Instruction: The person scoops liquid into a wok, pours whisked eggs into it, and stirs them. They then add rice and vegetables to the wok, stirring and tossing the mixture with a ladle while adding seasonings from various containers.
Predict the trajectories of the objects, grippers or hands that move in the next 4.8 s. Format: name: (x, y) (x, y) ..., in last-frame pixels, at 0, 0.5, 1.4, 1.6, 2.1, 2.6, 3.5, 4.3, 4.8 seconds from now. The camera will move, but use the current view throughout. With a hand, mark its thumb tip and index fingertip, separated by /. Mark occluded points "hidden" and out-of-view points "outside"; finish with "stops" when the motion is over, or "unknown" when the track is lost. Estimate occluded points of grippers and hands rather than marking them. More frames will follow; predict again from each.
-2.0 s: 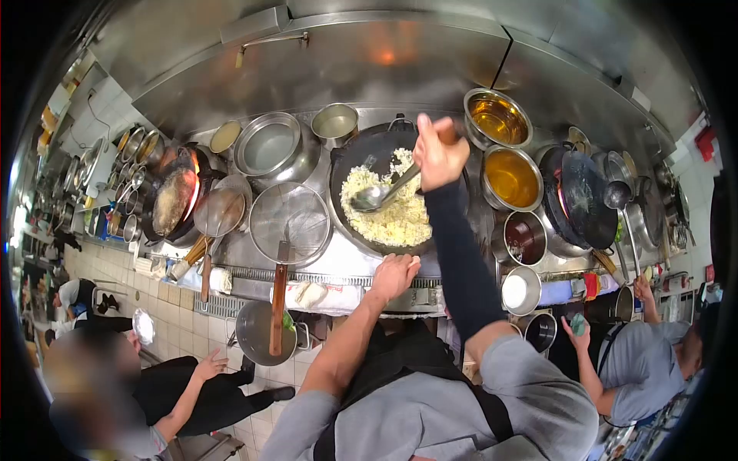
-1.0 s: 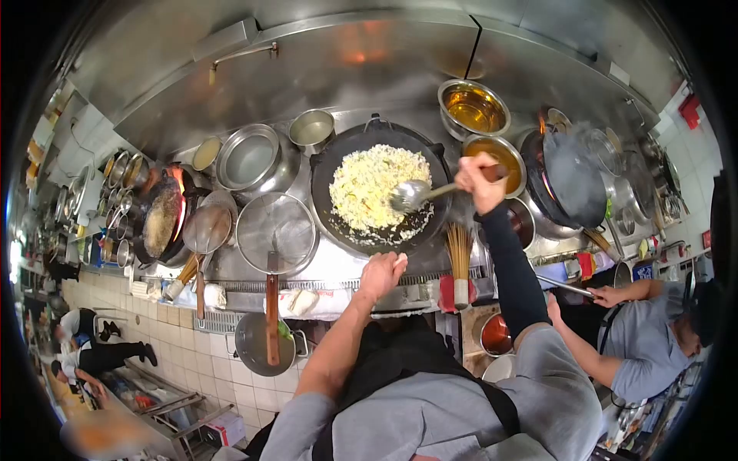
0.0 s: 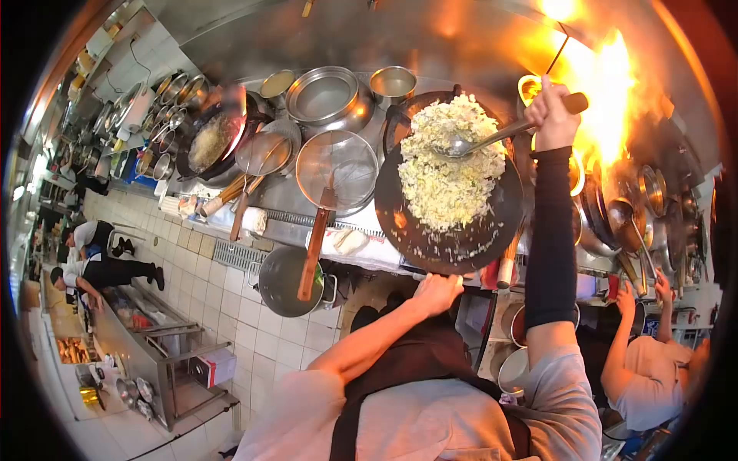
black wok: (449, 202) (459, 203) (460, 149) (463, 143) (463, 143) (463, 143) (463, 143) (460, 176) (455, 177)
long steel ladle: (496, 137) (516, 162) (489, 141) (496, 132) (489, 114) (468, 132) (519, 161) (504, 191) (500, 197)
small pink cloth: (460, 280) (457, 294) (466, 221) (457, 219) (457, 219) (457, 219) (457, 219) (481, 235) (469, 244)
left hand: (463, 286)/(453, 282) (459, 298)/(448, 292) (465, 228)/(463, 222) (431, 261)/(424, 246) (356, 361)/(353, 362) (351, 321)/(352, 323) (434, 247)/(432, 235) (488, 228)/(473, 230) (469, 241)/(457, 240)
right hand: (544, 80)/(551, 100) (569, 113)/(570, 134) (487, 97)/(491, 102) (501, 94)/(506, 105) (486, 58)/(488, 73) (484, 88)/(490, 105) (541, 149)/(545, 165) (525, 154)/(525, 179) (517, 147)/(521, 169)

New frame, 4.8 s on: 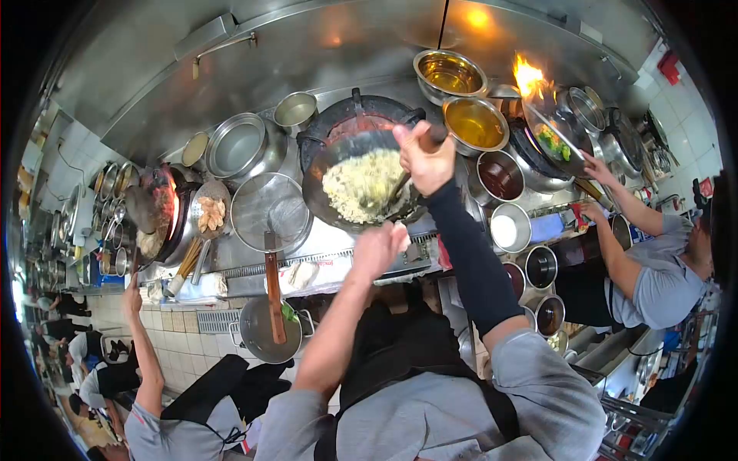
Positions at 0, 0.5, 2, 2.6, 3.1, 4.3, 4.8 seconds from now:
black wok: (367, 181) (365, 177) (369, 156) (369, 156) (374, 154) (366, 154) (369, 150)
long steel ladle: (400, 187) (395, 175) (380, 181) (373, 201) (413, 169) (409, 171) (424, 213)
small pink cloth: (401, 239) (403, 243) (375, 224) (375, 224) (395, 218) (389, 220) (382, 218)
left hand: (401, 236)/(390, 238) (405, 242)/(392, 245) (335, 299)/(327, 292) (383, 285)/(376, 279) (400, 219)/(393, 215) (393, 220)/(383, 226) (365, 257)/(360, 241)
right hand: (398, 133)/(412, 151) (421, 122)/(427, 140) (409, 223)/(403, 224) (418, 251)/(413, 231) (434, 211)/(434, 193) (432, 205)/(439, 192) (458, 267)/(458, 242)

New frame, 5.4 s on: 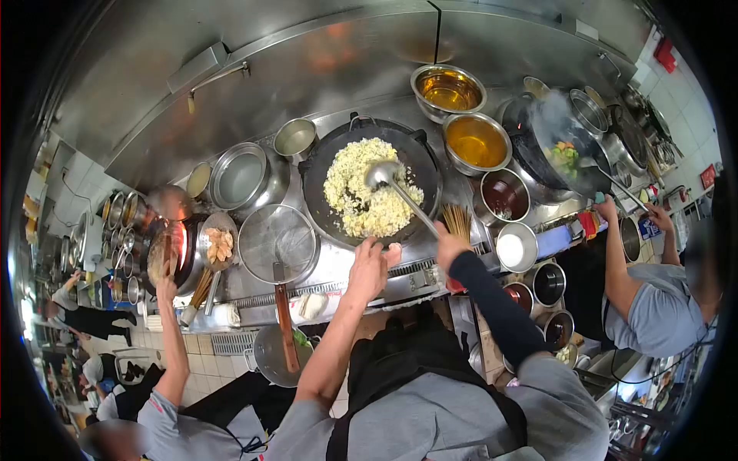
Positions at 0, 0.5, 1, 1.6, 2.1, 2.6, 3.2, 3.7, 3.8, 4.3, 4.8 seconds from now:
black wok: (371, 183) (373, 223) (375, 209) (373, 186) (373, 186) (372, 184) (375, 223) (372, 203) (370, 191) (371, 183) (372, 220)
long steel ladle: (412, 204) (423, 257) (415, 256) (373, 194) (455, 210) (428, 223) (424, 266) (440, 256) (453, 246) (419, 226) (407, 260)
small pink cloth: (391, 255) (398, 267) (403, 280) (387, 255) (387, 255) (394, 254) (400, 279) (398, 273) (393, 261) (393, 254) (396, 278)
left hand: (386, 257)/(383, 246) (401, 266)/(388, 270) (404, 281)/(396, 281) (382, 268)/(378, 255) (348, 298)/(341, 288) (396, 250)/(388, 258) (399, 264)/(389, 270) (400, 267)/(391, 269) (396, 256)/(388, 258) (396, 253)/(389, 256) (396, 267)/(386, 271)
right hand: (440, 246)/(440, 224) (493, 304)/(477, 288) (447, 316)/(449, 296) (395, 225)/(395, 221) (504, 241)/(498, 224) (459, 256)/(458, 238) (489, 308)/(472, 288) (497, 301)/(487, 273) (506, 285)/(495, 261) (454, 260)/(449, 238) (468, 311)/(457, 286)

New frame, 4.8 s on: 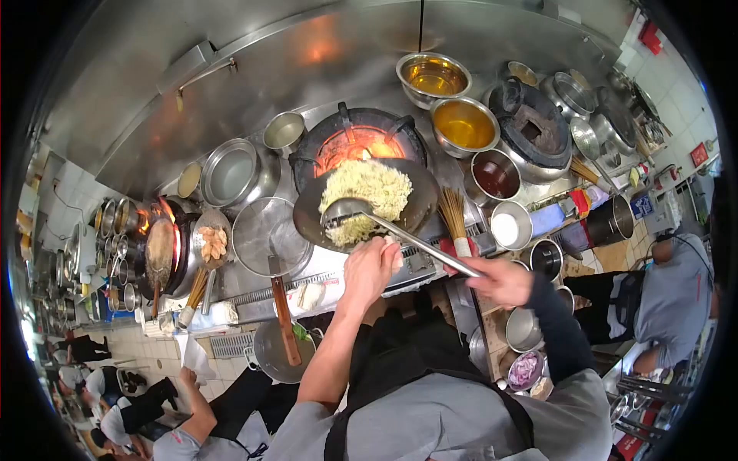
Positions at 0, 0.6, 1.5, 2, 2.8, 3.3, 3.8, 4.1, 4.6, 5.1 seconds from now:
black wok: (366, 204) (366, 189) (367, 170) stops
long steel ladle: (404, 236) (416, 167) (367, 195) (364, 192) (359, 188) (342, 205) (365, 203) (401, 206) stops
small pink cloth: (394, 255) (397, 255) hidden hidden hidden (382, 240) stops
dark sauce squeeze bottle: hidden hidden hidden hidden outside (422, 231) (435, 232) (573, 380) hidden hidden
left hand: (393, 244)/(383, 250) (399, 255)/(390, 256) (423, 252)/(426, 260) unknown
right hand: (469, 283)/(456, 260) (469, 253)/(464, 226) (508, 352)/(516, 337) unknown

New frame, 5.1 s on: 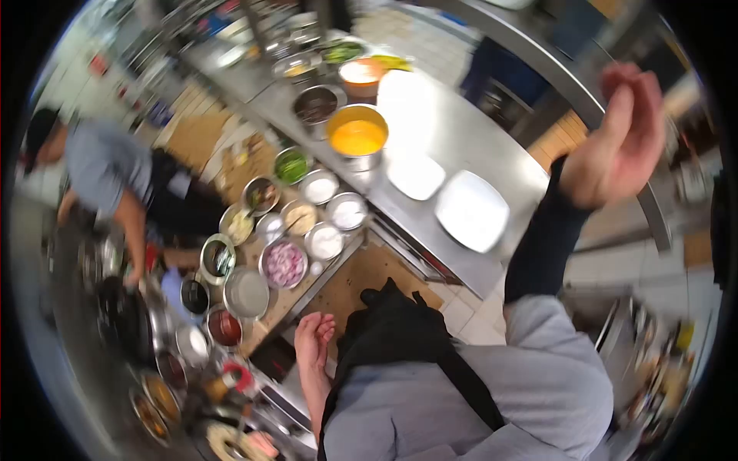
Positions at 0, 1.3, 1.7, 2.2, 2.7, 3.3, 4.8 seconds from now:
black wok: (236, 441) (236, 441) (236, 441) (240, 450) (241, 455) (247, 455) (238, 460)
long steel ladle: (244, 412) (244, 412) (250, 424) (255, 429) (257, 430) (236, 412) (240, 448)
left hand: (314, 315)/(319, 314) (247, 449)/(243, 446) (254, 455)/(253, 459) (250, 442)/(256, 441) (245, 451)/(257, 449) (259, 445)/(267, 445) (246, 442)/(255, 443)
right hand: (601, 89)/(618, 76) outside (249, 425)/(234, 427) (238, 432)/(238, 429) (242, 441)/(238, 444) (221, 423)/(211, 429) (233, 460)/(233, 459)

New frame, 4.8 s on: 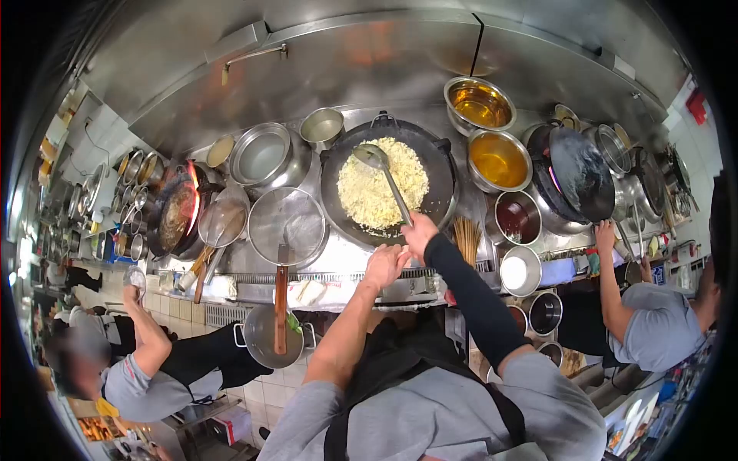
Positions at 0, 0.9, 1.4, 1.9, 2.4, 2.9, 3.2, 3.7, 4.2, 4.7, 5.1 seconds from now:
black wok: (386, 184) (388, 181) (389, 181) (387, 183) (387, 185) (393, 184) (394, 185) (391, 186) (386, 224) (384, 219) (383, 190)
long steel ladle: (392, 187) (416, 191) (399, 183) (396, 206) (438, 214) (412, 194) (385, 207) (470, 220) (419, 258) (436, 248) (413, 224)
small pink cloth: (405, 255) (405, 255) (405, 255) (406, 253) (405, 253) (402, 256) (397, 255) (390, 258) (404, 275) (401, 293) (401, 255)
left hand: (408, 253)/(399, 257) (408, 253)/(399, 259) (409, 253)/(399, 258) (409, 253)/(399, 258) (408, 252)/(399, 257) (407, 255)/(395, 260) (399, 259)/(393, 249) (359, 270)/(351, 259) (406, 268)/(391, 272) (403, 293)/(394, 293) (400, 254)/(395, 258)
right hand: (403, 223)/(404, 225) (431, 232)/(429, 230) (409, 214)/(410, 217) (416, 248)/(414, 245) (457, 259)/(454, 257) (428, 228)/(420, 226) (404, 253)/(405, 235) (502, 259)/(497, 240) (465, 316)/(458, 291) (483, 294)/(478, 274) (434, 254)/(439, 249)

